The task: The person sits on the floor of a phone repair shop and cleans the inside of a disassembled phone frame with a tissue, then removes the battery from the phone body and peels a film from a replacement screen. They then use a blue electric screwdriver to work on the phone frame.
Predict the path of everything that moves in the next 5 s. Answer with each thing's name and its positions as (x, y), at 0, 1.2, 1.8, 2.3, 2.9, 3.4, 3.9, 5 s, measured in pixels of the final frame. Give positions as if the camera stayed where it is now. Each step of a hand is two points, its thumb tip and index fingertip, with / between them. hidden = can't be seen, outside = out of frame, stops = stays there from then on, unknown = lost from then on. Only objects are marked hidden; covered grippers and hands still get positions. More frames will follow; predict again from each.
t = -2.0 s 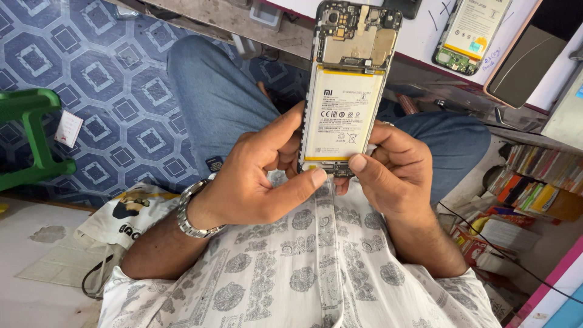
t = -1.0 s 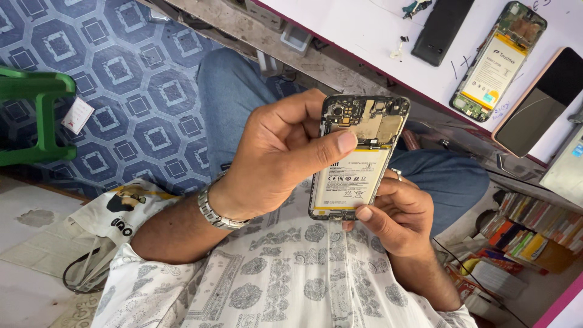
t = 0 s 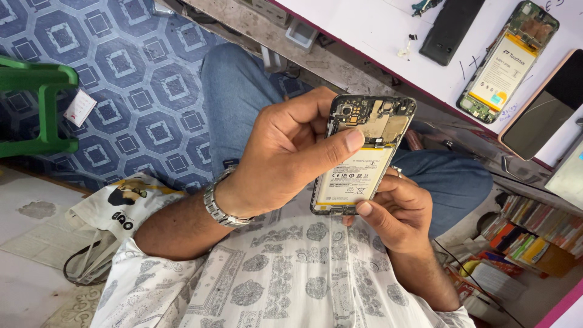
phone frame with white Mi battery: (362, 155) (364, 149) (370, 142) (328, 108) (337, 140) (394, 213) (418, 264) (392, 167)
crumpled white tissue: hidden hidden hidden hidden (392, 177) hidden hidden (371, 166)
left hand: (354, 140)/(356, 137) (348, 150)/(360, 113) (345, 166)/(356, 102) (319, 97)/(329, 51) (299, 101)/(372, 87) (353, 176)/(449, 179) (377, 244)/(489, 208) (348, 119)/(449, 123)
right hand: (364, 205)/(360, 188) (365, 200)/(360, 184) (370, 194)/(364, 180) (322, 182)/(332, 152) (400, 164)/(392, 158) (383, 151)/(378, 137) (366, 164)/(366, 138) (367, 160)/(368, 144)

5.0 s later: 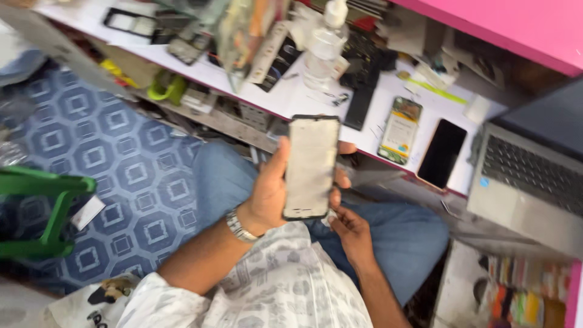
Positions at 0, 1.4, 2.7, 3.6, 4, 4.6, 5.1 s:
phone frame with white Mi battery: (311, 168) (318, 173) (317, 205) (314, 208) (312, 207) (313, 207) (302, 207)
crumpled white tissue: (330, 217) hidden hidden hidden hidden hidden (371, 215)
left hand: (279, 136)/(337, 141) (297, 167)/(297, 136) (306, 209)/(314, 176) (311, 219)/(312, 187) (310, 218)/(310, 186) (305, 214)/(311, 181) (295, 216)/(303, 189)
right hand: (326, 211)/(325, 199) (331, 193)/(325, 182) (341, 235)/(332, 222) (334, 239)/(328, 226) (333, 239)/(327, 225) (335, 234)/(330, 222) (373, 211)/(373, 199)

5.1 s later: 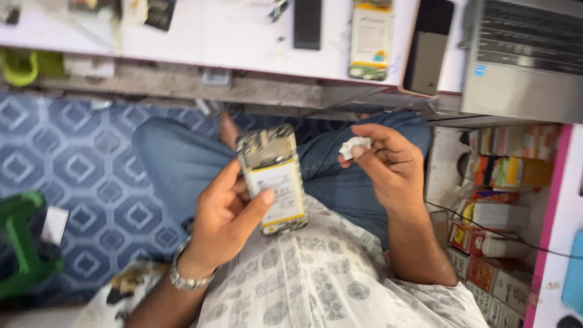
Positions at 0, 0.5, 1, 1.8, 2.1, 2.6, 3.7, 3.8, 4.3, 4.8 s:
phone frame with white Mi battery: (273, 179) (251, 180) (245, 176) (290, 148) (338, 135) (428, 111) (434, 142) (434, 143) (436, 144) (413, 82)
crumpled white tissue: (354, 147) (458, 34) outside outside stops
phone body with green circuit board: (372, 35) (372, 35) (372, 35) (372, 35) (372, 35) (372, 35) (365, 14) (366, 14) (362, 24) (315, 63)
white and yellow Touchtek battery: (372, 37) (372, 37) (372, 37) (372, 37) (372, 37) (372, 37) (371, 20) (370, 19) (365, 32) (315, 73)
left hand: (269, 195)/(267, 155) (247, 193)/(242, 158) (240, 189)/(234, 154) (284, 165)/(286, 131) (287, 158)/(294, 134) (357, 90)/(351, 65) (372, 39)/outside (374, 38)/outside (390, 8)/outside (312, 52)/(310, 26)
right hand: (358, 149)/(355, 134) (482, 28)/(477, 18) outside (311, 165)/(305, 164) (355, 154)/(344, 143) (435, 134)/(427, 120) (430, 155)/(421, 145) (430, 155)/(421, 145) (433, 156)/(423, 145) (405, 97)/(400, 104)

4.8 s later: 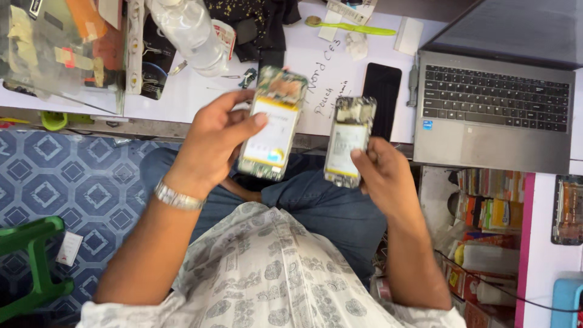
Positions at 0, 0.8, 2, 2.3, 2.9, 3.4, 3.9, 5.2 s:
phone frame with white Mi battery: (350, 142) (330, 93) (313, 97) stops
phone body with green circuit board: (273, 124) (217, 188) (210, 209) (216, 226) (225, 230) (231, 228) (230, 223) (221, 226)
white and yellow Touchtek battery: (271, 133) (214, 199) (207, 219) (209, 238) (215, 243) (221, 239) (222, 234) (212, 239)
left hand: (261, 120)/(264, 99) (206, 193)/(217, 177) (209, 203)/(229, 183) (221, 232)/(236, 196) (232, 241)/(247, 209) (238, 236)/(252, 209) (237, 236)/(248, 201) (202, 208)/(246, 198)
right hand: (356, 151)/(354, 156) (328, 99)/(347, 90) (244, 219)/(246, 211) (234, 225)/(226, 215) (243, 229)/(238, 217) (245, 226)/(235, 214) (252, 219)/(246, 207) (242, 218)/(241, 209)

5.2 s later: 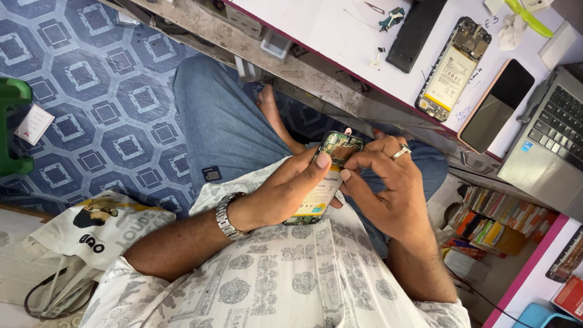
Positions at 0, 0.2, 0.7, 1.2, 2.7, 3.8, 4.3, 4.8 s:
phone body with green circuit board: (322, 179) (322, 180) (323, 175) (315, 169) (329, 183) (340, 137) (364, 139) (407, 156)
white and yellow Touchtek battery: (317, 191) (316, 192) (321, 195) (453, 85) (448, 83) stops
left hand: (322, 156)/(354, 157) (320, 153)/(353, 157) (308, 142)/(346, 157) (293, 134)/(339, 140) (322, 152)/(335, 183) (325, 121)/(349, 103) (308, 112)/(338, 101) (300, 112)/(333, 104)
right hand: (343, 177)/(351, 169) (344, 178)/(350, 170) (352, 193)/(361, 176) (485, 78)/(493, 71) (336, 182)/(351, 180) (323, 190)/(366, 152) (343, 193)/(389, 164) (398, 224)/(405, 180)

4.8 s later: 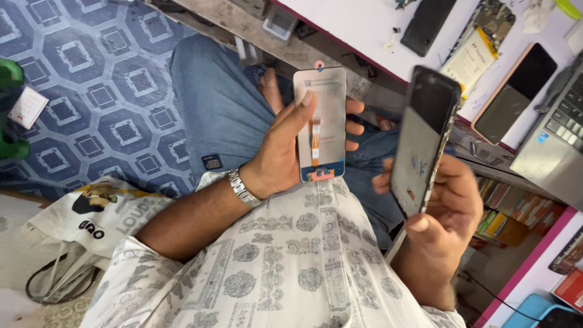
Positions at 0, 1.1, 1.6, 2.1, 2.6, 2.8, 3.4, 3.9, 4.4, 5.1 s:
phone body with green circuit board: (424, 146) (382, 161) (364, 153) (357, 148) (348, 149) (354, 161) (364, 189) (365, 191) (367, 193) (375, 196)
replacement screen with orange flex cable: (321, 124) (329, 122) (317, 121) (316, 117) (317, 119) (322, 128) (345, 155) (352, 134) (369, 99) (437, 52)
left hand: (307, 96)/(343, 87) (329, 126)/(357, 90) (323, 136)/(343, 87) (321, 138)/(356, 93) (323, 130)/(356, 90) (330, 147)/(358, 102) (357, 170)/(383, 149) (358, 172)/(386, 147) (363, 174)/(391, 144) (372, 180)/(401, 149)
right hand: (412, 219)/(419, 172) (442, 196)/(368, 163) (420, 178)/(353, 161) (404, 169)/(346, 164) (392, 159)/(342, 156) (410, 142)/(371, 143) (368, 123)/(359, 117) (379, 94)/(371, 98) (416, 52)/(403, 61) (525, 33)/(500, 39)

